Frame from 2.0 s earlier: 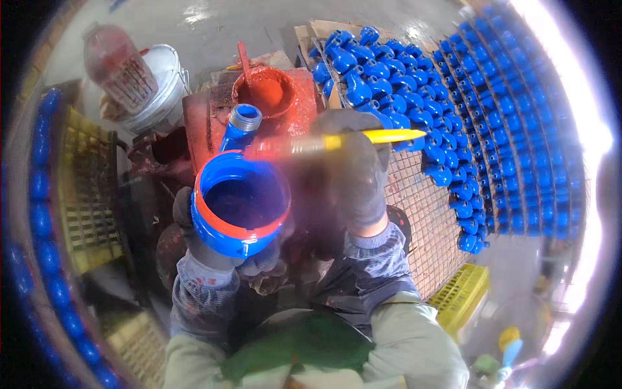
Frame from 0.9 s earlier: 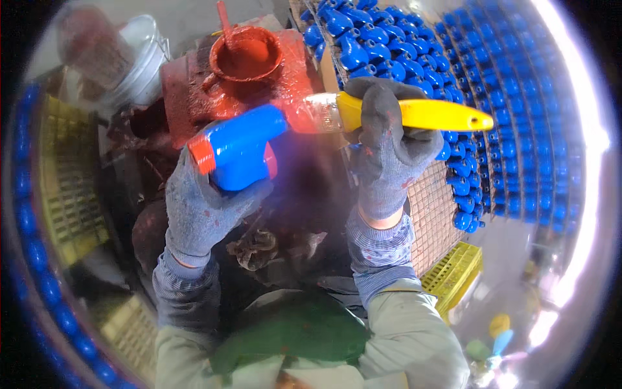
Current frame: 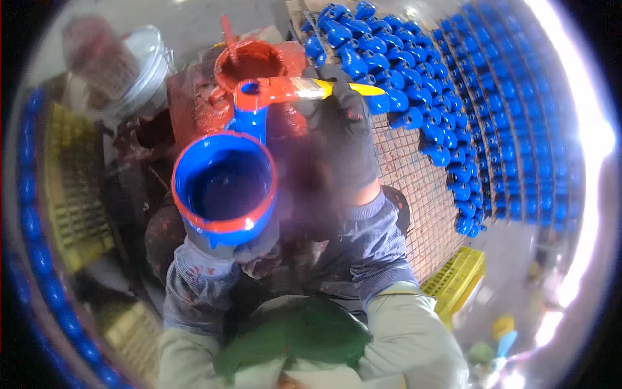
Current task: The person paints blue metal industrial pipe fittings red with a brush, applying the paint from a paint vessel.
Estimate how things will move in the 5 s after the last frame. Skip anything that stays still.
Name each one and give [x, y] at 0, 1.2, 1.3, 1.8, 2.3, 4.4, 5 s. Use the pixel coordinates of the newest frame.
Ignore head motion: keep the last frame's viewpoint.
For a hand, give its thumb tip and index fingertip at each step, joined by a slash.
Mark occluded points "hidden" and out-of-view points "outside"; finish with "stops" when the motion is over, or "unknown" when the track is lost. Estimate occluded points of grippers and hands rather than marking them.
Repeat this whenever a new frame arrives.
yellow-handled paintbrush: [319, 89] [425, 204] [404, 229] [354, 228] [329, 180] [370, 323] [357, 311]
blue metal pipe fitting: [229, 175] [236, 192] [236, 205] [226, 212] [243, 170] [253, 317] [264, 328]
left hand: [216, 179]/[253, 158] [236, 191]/[202, 160] [220, 204]/[198, 178] [233, 212]/[220, 196] [251, 197]/[236, 164] [257, 312]/[266, 329] [263, 324]/[290, 351]
right hand: [339, 88]/[322, 76] [458, 217]/[441, 181] [431, 231]/[421, 199] [360, 222]/[358, 214] [313, 185]/[316, 173] [386, 320]/[380, 320] [333, 324]/[334, 320]

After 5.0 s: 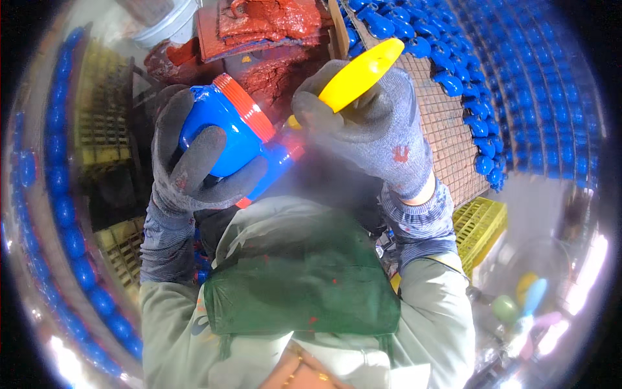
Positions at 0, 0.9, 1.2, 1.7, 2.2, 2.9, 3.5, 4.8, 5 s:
yellow-handled paintbrush: [335, 95] [313, 77] [277, 76] [285, 82] [353, 66] [448, 97] [451, 130] outside outside
blue metal pipe fitting: [238, 138] [34, 231] [53, 290] [53, 290] hidden hidden hidden hidden hidden
blue metal pipe fitting: hidden hidden hidden hidden hidden [439, 71] [440, 109] [160, 26] [154, 30]
left hand: [243, 153]/[258, 163] [51, 249]/[39, 236] [51, 289]/[44, 294] [60, 286]/[50, 299] [68, 226]/[61, 217] [183, 159]/[148, 144] [199, 139]/[170, 117] [147, 33]/[147, 23] [145, 38]/[138, 31]
right hand: [309, 116]/[309, 105] [319, 64]/[313, 63] [288, 64]/[284, 65] [285, 74]/[280, 74] [355, 84]/[363, 63] [432, 83]/[444, 85] [434, 118]/[446, 116] outside outside

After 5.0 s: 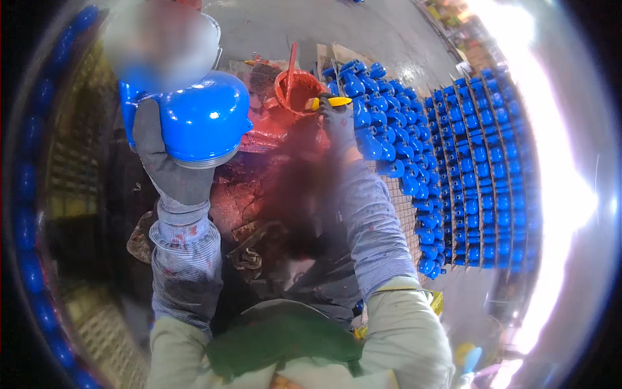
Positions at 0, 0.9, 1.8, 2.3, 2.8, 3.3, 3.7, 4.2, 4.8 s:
yellow-handled paintbrush: [324, 102] [405, 151] [375, 160] [358, 128] [388, 134] [323, 104] [337, 102] [363, 114] [394, 161]
blue metal pipe fitting: [194, 115] [292, 170] [298, 162] [308, 174] [327, 183] [204, 117] [208, 102] [287, 156] [325, 173]
left hand: [182, 125]/[170, 98] [296, 179]/[294, 128] [302, 173]/[290, 146] [272, 146]/[332, 152] [298, 153]/[341, 167] [193, 130]/[186, 104] [162, 104]/[215, 79] [301, 180]/[281, 122] [328, 189]/[312, 131]
right hand: [323, 100]/[322, 96] [430, 151]/[406, 132] [383, 165]/[376, 152] [352, 135]/[356, 120] [402, 138]/[388, 129] [328, 106]/[326, 99] [343, 100]/[337, 98] [391, 120]/[370, 107] [417, 168]/[406, 155]

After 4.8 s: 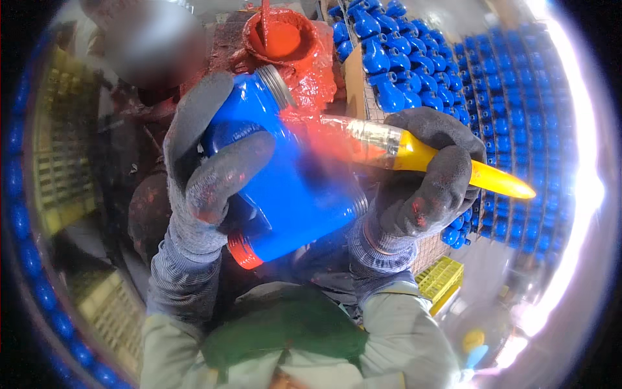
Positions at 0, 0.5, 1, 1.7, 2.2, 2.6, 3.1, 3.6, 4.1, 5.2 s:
yellow-handled paintbrush: [410, 153] [399, 150] [390, 156] [335, 87] [363, 98] [423, 102] [416, 120] [329, 107] [376, 78] [364, 270]
blue metal pipe fitting: [282, 175] [244, 127] [216, 106] [221, 119] [233, 148] [251, 130] [265, 143] [254, 136] [241, 182] [380, 226]
left hand: [307, 182]/[254, 104] [281, 184]/[259, 153] [223, 135]/[238, 109] [187, 113]/[250, 101] [236, 165]/[243, 132] [271, 176]/[252, 121] [288, 185]/[265, 124] [210, 133]/[242, 118] [248, 165]/[284, 156] [346, 290]/[334, 222]
right hand: [452, 173]/[435, 142] [422, 145]/[426, 131] [411, 166]/[406, 152] [355, 87]/[328, 80] [392, 92]/[370, 79] [463, 114]/[439, 81] [412, 103]/[419, 92] [328, 110]/[331, 88] [395, 83]/[381, 69] [363, 269]/[383, 223]

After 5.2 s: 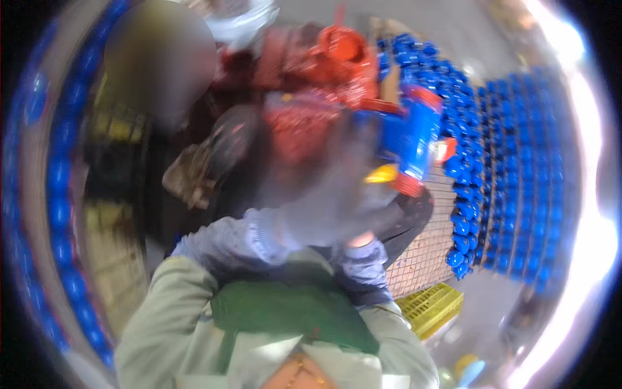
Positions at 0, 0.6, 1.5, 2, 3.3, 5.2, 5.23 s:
yellow-handled paintbrush: [389, 173] [451, 159] [441, 154] [435, 150] hidden [361, 185] [359, 186]
blue metal pipe fitting: [400, 138] [419, 144] [412, 144] [401, 139] [403, 141] [342, 178] [340, 179]
stained beige rag: [190, 175] [198, 172] [187, 157] [201, 160] [166, 210] [269, 174] [268, 173]
left hand: [372, 197]/[369, 142] [176, 162]/[176, 157] [173, 149]/[175, 144] [179, 156]/[178, 149] [197, 201]/[182, 186] [321, 169]/[341, 157] [320, 169]/[339, 157]
right hand: [389, 164]/[402, 140] [442, 147]/[428, 134] [435, 145]/[415, 131] [428, 138]/[406, 123] [429, 140]/[408, 127] [339, 186]/[350, 172] [342, 186]/[348, 172]

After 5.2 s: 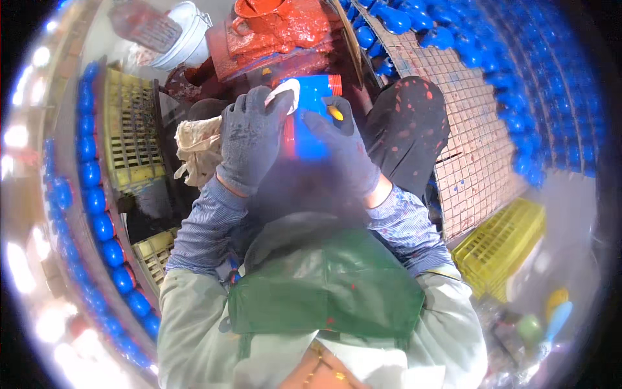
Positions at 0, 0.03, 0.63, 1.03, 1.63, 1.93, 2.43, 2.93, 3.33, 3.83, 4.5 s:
yellow-handled paintbrush: [335, 113] [334, 115] [331, 118] [327, 121] [350, 105] [352, 110] [340, 103] [359, 101] [320, 140] [309, 136] [330, 151]
blue metal pipe fitting: [309, 115] [308, 117] [305, 128] [301, 132] [311, 121] [317, 112] [270, 105] [232, 168] [217, 178] [207, 167] [240, 143]
stained beige rag: [201, 148] [202, 148] [196, 152] [193, 154] [208, 164] [213, 235] [213, 235] [213, 235] [213, 235] [213, 235] hidden
left hand: [278, 117]/[288, 95] [277, 118]/[288, 96] [264, 134]/[278, 114] [261, 139]/[273, 122] [216, 150]/[203, 133] [202, 201]/[193, 195] [296, 172]/[263, 122] [259, 176]/[225, 142] [216, 188]/[206, 159] [208, 172]/[212, 165] [261, 156]/[233, 126]
right hand: [306, 125]/[319, 105] [308, 122]/[319, 106] [316, 119]/[300, 119] [312, 122]/[294, 130] [332, 103]/[309, 105] [336, 115]/[322, 106] [299, 151]/[317, 101] [399, 108]/[368, 77] [308, 139]/[302, 136] [282, 150]/[273, 141] [334, 157]/[332, 148]

